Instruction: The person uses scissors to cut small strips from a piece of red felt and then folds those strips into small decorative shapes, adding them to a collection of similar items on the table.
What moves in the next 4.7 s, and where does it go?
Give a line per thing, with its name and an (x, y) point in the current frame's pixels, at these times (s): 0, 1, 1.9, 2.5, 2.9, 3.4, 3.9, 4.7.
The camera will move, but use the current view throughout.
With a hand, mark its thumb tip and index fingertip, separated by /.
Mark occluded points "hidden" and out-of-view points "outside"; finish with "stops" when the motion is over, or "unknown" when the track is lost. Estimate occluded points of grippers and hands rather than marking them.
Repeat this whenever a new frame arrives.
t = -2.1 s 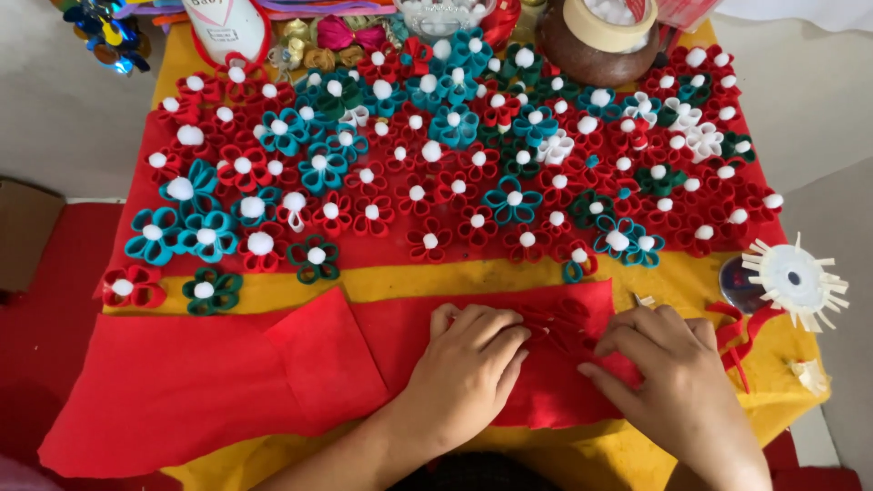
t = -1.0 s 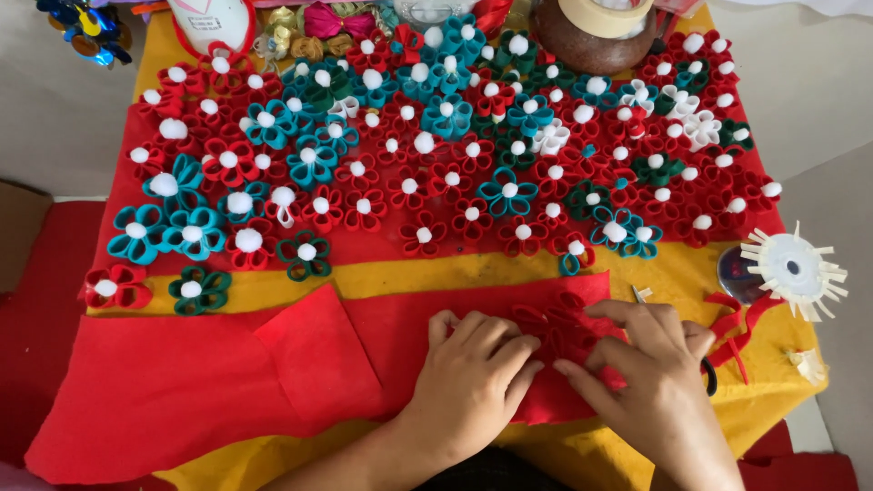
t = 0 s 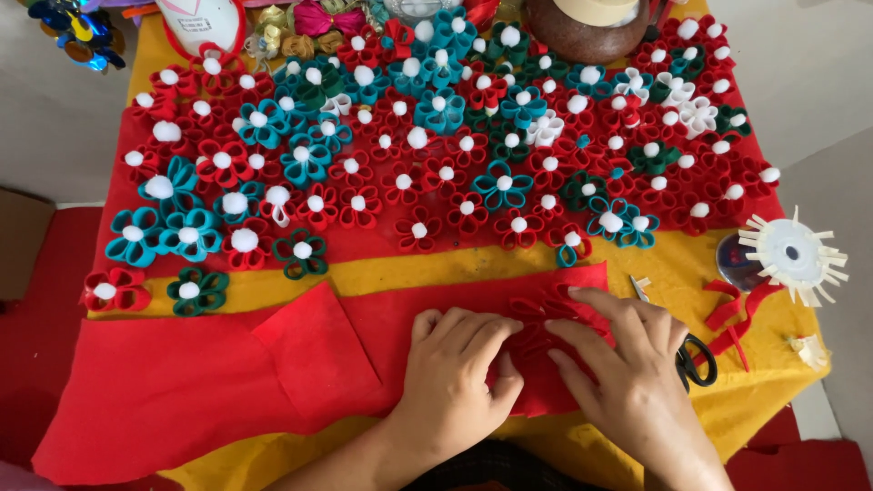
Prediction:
left hand: (504, 362)/(517, 331) (511, 372)/(514, 344) (511, 366)/(504, 356) (507, 365)/(504, 357) (514, 366)/(504, 363) (517, 373)/(501, 370) (550, 386)/(505, 338) (569, 418)/(514, 289)
right hand: (557, 351)/(550, 326) (570, 369)/(566, 369) (578, 365)/(578, 367) (563, 364)/(563, 355) (561, 353)/(565, 353) (569, 354)/(569, 351) (576, 327)/(587, 326) (557, 326)/(548, 311)

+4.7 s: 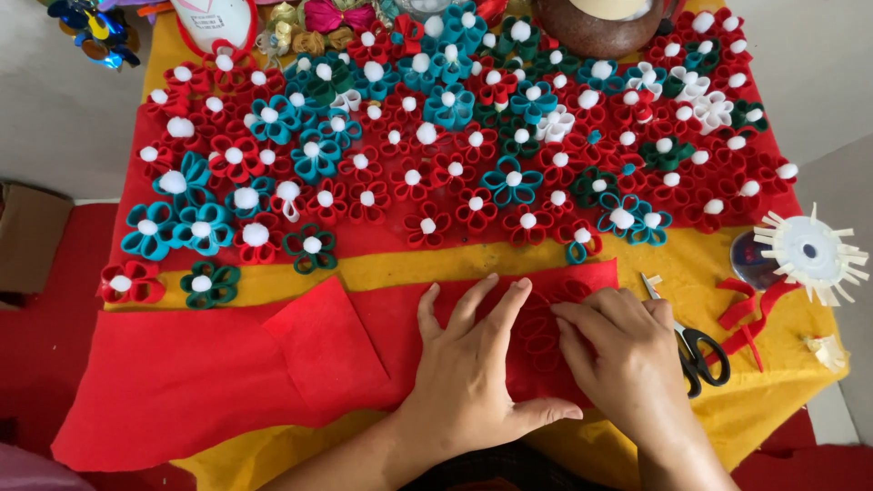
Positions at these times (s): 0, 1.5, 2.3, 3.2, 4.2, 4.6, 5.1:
red felt loop: (576, 288) (576, 288) (576, 288) (576, 288) (576, 288) (576, 288) (585, 309)
red felt loop: (566, 302) (566, 302) (566, 302) (541, 291) (517, 294) (512, 299) (512, 299)
red felt loop: (537, 303) (530, 314) (519, 316) stops
left hand: (577, 416)/(522, 286) (580, 407)/(512, 290) (569, 392)/(510, 298) (568, 395)/(496, 261) (558, 385)/(497, 283) (567, 435)/(496, 269) (568, 457)/(529, 295)
right hand: (566, 325)/(556, 309) (545, 309)/(541, 305) (584, 327)/(596, 317) (557, 303)/(556, 296) (543, 303)/(537, 282) (606, 315)/(625, 292) (590, 318)/(590, 310)

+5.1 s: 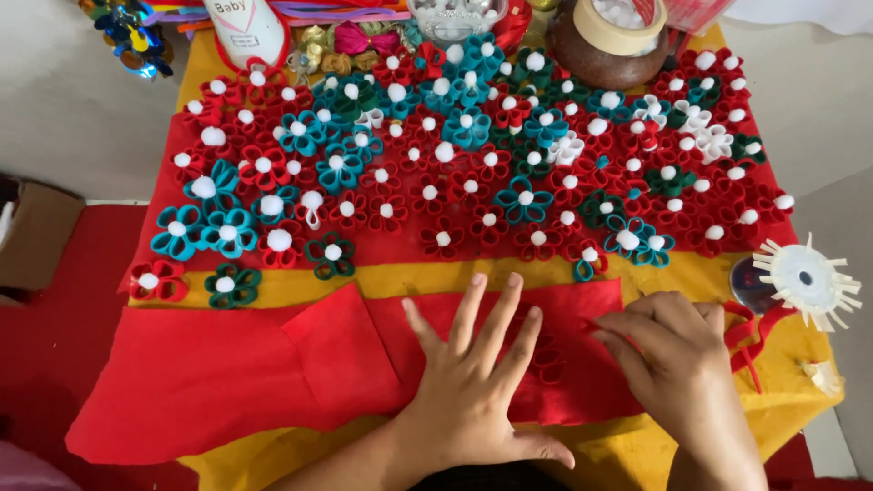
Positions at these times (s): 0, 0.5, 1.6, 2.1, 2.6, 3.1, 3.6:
black-handled scissors: (686, 349) (686, 349) (686, 349) (686, 363) (714, 357) (668, 368) (668, 368)
small red felt square: (341, 351) (341, 351) (341, 351) (341, 351) (349, 351) (339, 333) (331, 319)
red felt loop: (592, 326) (556, 400) (562, 395) stops
left hand: (574, 469)/(540, 310) (568, 481)/(530, 308) (478, 417)/(456, 323) (344, 342)/(293, 289) (349, 330)/(342, 299) (328, 335)/(327, 321) (329, 316)/(328, 305)
right hand: (597, 335)/(597, 327) (575, 397)/(577, 391) (629, 398)/(626, 380) (687, 392)/(722, 400) (710, 386)/(721, 382) (713, 354)/(714, 347) (660, 338)/(672, 303)

